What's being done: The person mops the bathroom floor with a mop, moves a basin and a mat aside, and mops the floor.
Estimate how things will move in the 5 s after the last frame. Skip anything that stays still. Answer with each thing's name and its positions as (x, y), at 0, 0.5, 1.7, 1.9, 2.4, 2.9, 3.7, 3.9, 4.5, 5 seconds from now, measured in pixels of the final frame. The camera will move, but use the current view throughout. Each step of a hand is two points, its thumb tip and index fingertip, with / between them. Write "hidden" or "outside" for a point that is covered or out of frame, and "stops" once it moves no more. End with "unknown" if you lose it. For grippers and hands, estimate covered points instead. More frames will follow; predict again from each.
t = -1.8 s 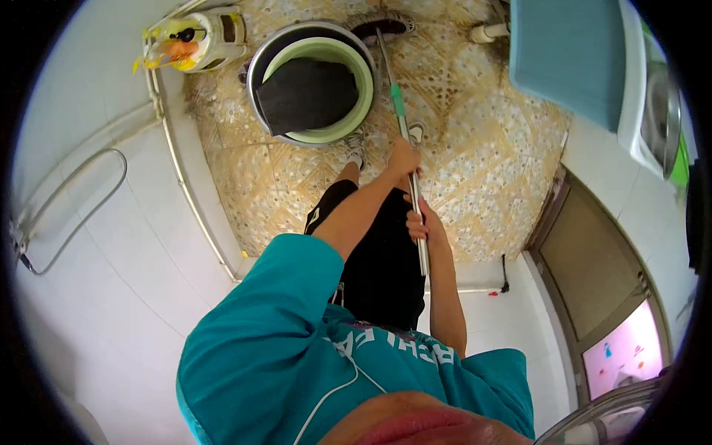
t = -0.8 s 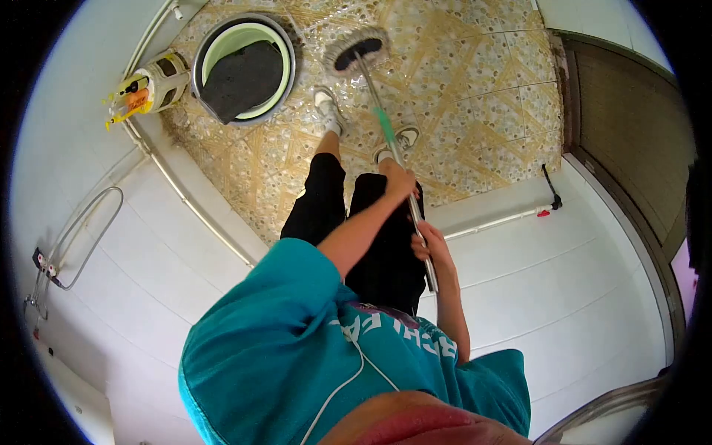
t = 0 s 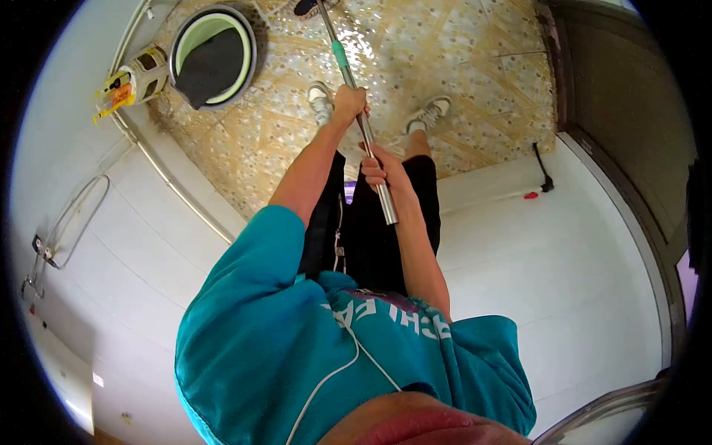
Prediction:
mop with metal handle and green collar: (340, 57) (455, 110) (491, 52) (486, 49) (337, 21) (342, 19) (375, 33) (344, 64) (330, 137) (416, 54)
left hand: (364, 90)/(363, 102) (473, 154)/(467, 159) (530, 84)/(528, 94) (522, 81)/(520, 88) (380, 38)/(390, 48) (385, 34)/(394, 44) (424, 55)/(433, 68) (392, 72)/(402, 83) (364, 128)/(369, 130) (467, 59)/(473, 67)
right hand: (375, 147)/(361, 148) (493, 209)/(479, 203) (574, 137)/(561, 143) (574, 115)/(559, 124) (424, 67)/(421, 81) (425, 70)/(422, 84) (461, 89)/(469, 112) (430, 102)/(441, 125) (379, 145)/(387, 148) (507, 80)/(512, 86)

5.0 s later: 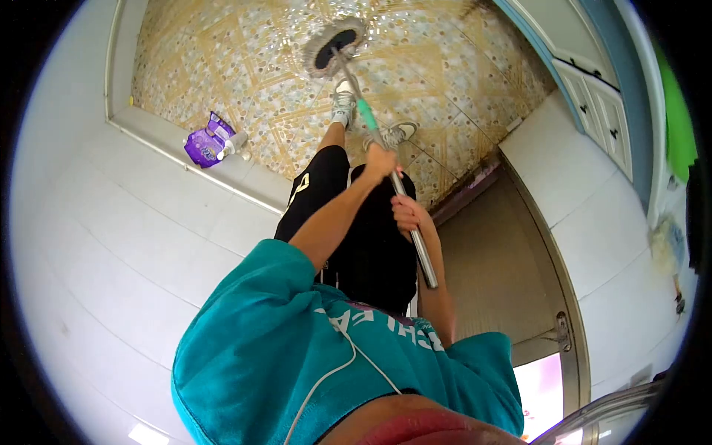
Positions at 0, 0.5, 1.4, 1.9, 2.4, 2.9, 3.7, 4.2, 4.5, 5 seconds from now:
mop with metal handle and green collar: (368, 116) (431, 90) (417, 82) outside (379, 1) outside (287, 86) outside outside outside
left hand: (395, 152)/(392, 159) (430, 121)/(423, 131) (413, 122)/(406, 130) (372, 9)/(364, 19) (372, 45)/(366, 53) outside (277, 126)/(267, 135) outside (282, 0)/(270, 11) (276, 33)/(263, 43)
right hand: (401, 195)/(399, 202) (418, 157)/(417, 170) (401, 155)/(390, 172) (352, 31)/(338, 39) (354, 62)/(337, 78) outside (235, 155)/(222, 172) (248, 4)/(235, 19) (229, 29)/(217, 47) (227, 47)/(211, 65)

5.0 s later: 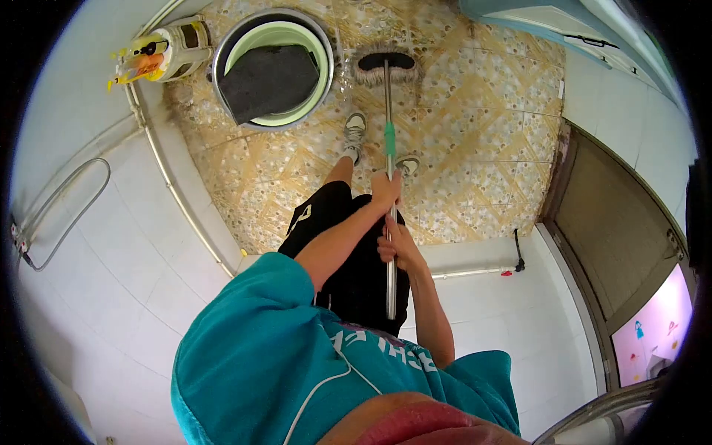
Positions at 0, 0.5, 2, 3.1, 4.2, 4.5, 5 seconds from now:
mop with metal handle and green collar: (390, 141) (385, 107) (457, 231) (425, 93) (410, 135) (377, 72) (420, 136)
left hand: (400, 173)/(396, 186) (397, 141)/(395, 159) (456, 251)/(451, 260) (430, 119)/(429, 131) (426, 166)/(421, 175) (393, 101)/(396, 117) (434, 170)/(434, 184)
right hand: (391, 215)/(386, 233) (393, 197)/(389, 213) (452, 294)/(448, 304) (434, 166)/(435, 183) (425, 212)/(433, 227) (402, 147)/(402, 164) (428, 217)/(428, 235)

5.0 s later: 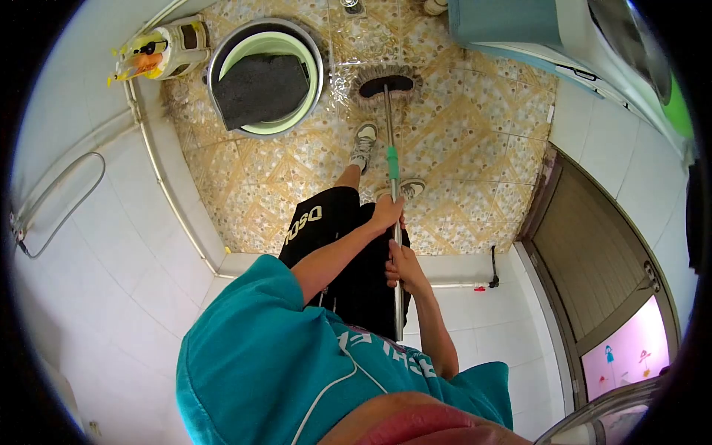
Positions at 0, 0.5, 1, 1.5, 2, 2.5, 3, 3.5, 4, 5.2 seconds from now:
mop with metal handle and green collar: (393, 164) (379, 102) (383, 165) (360, 113) (403, 233) (350, 221) (337, 218) (392, 291) (405, 270) (399, 116)
left hand: (404, 195)/(403, 208) (389, 128)/(388, 141) (395, 197)/(394, 209) (376, 138)/(375, 153) (415, 259)/(412, 266) (362, 244)/(361, 251) (343, 232)/(339, 239) (386, 303)/(380, 307) (400, 284)/(394, 292) (409, 141)/(409, 153)
right hand: (392, 240)/(391, 256) (382, 180)/(382, 194) (383, 240)/(386, 254) (369, 192)/(370, 207) (409, 298)/(408, 309) (348, 286)/(352, 296) (337, 283)/(330, 281) (377, 338)/(369, 331) (394, 319)/(383, 311) (418, 199)/(403, 199)

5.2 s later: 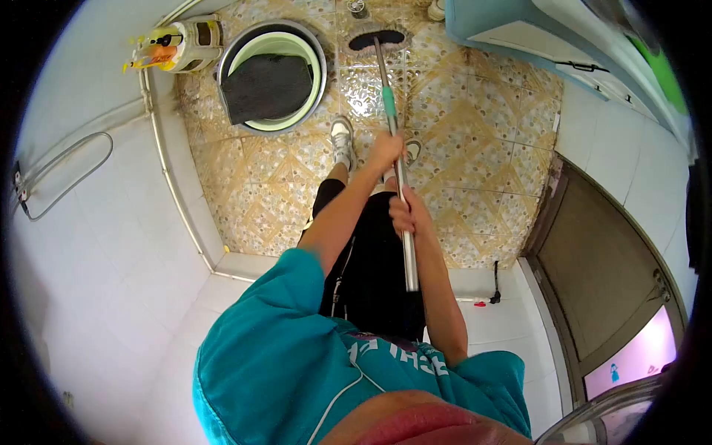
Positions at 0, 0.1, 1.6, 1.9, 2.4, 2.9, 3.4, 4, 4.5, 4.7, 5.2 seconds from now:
mop with metal handle and green collar: (389, 103) (394, 121) (403, 104) (401, 67) (400, 125) (342, 93) (400, 163) (406, 172) (412, 178) (449, 213) (484, 265)
left hand: (402, 131)/(402, 144) (409, 154)/(410, 166) (417, 139)/(414, 155) (416, 95)/(415, 109) (417, 160)/(415, 174) (357, 115)/(356, 132) (408, 181)/(409, 199) (414, 187)/(414, 203) (419, 197)/(417, 204) (453, 236)/(447, 238) (467, 281)/(461, 276)
right hand: (407, 188)/(391, 186) (413, 212)/(398, 208) (412, 185)/(397, 180) (416, 132)/(402, 133) (421, 212)/(405, 219) (349, 159)/(342, 176) (420, 248)/(413, 251) (425, 248)/(412, 247) (437, 259)/(426, 261) (454, 295)/(445, 293) (461, 323)/(458, 312)

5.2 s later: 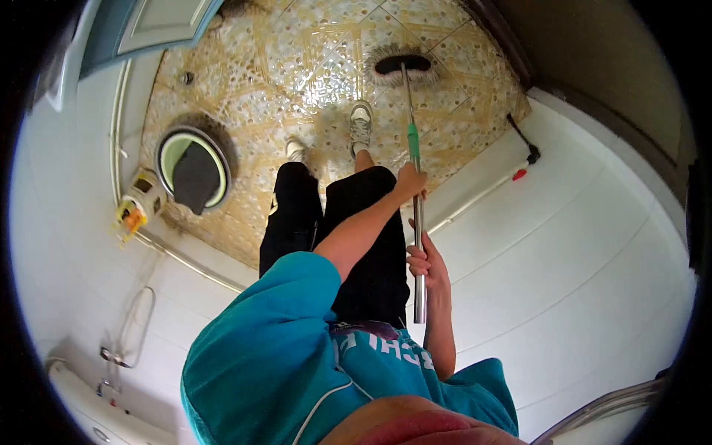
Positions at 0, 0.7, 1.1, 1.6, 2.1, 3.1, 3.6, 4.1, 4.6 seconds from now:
mop with metal handle and green collar: (414, 142) (400, 77) (449, 165) (410, 241) (348, 228) (352, 246) (308, 252) (247, 277) (255, 268)
left hand: (424, 174)/(416, 173) (390, 93)/(385, 93) (429, 171)/(423, 173) (394, 257)/(389, 252) (344, 247)/(340, 246) (373, 257)/(371, 256) (335, 258)/(337, 262) (265, 270)/(268, 271) (275, 257)/(278, 257)
right hand: (427, 234)/(415, 223) (385, 158)/(383, 162) (411, 231)/(408, 232) (377, 304)/(375, 291) (339, 300)/(335, 295) (384, 309)/(376, 304) (341, 308)/(336, 301) (273, 305)/(276, 306) (283, 293)/(284, 293)

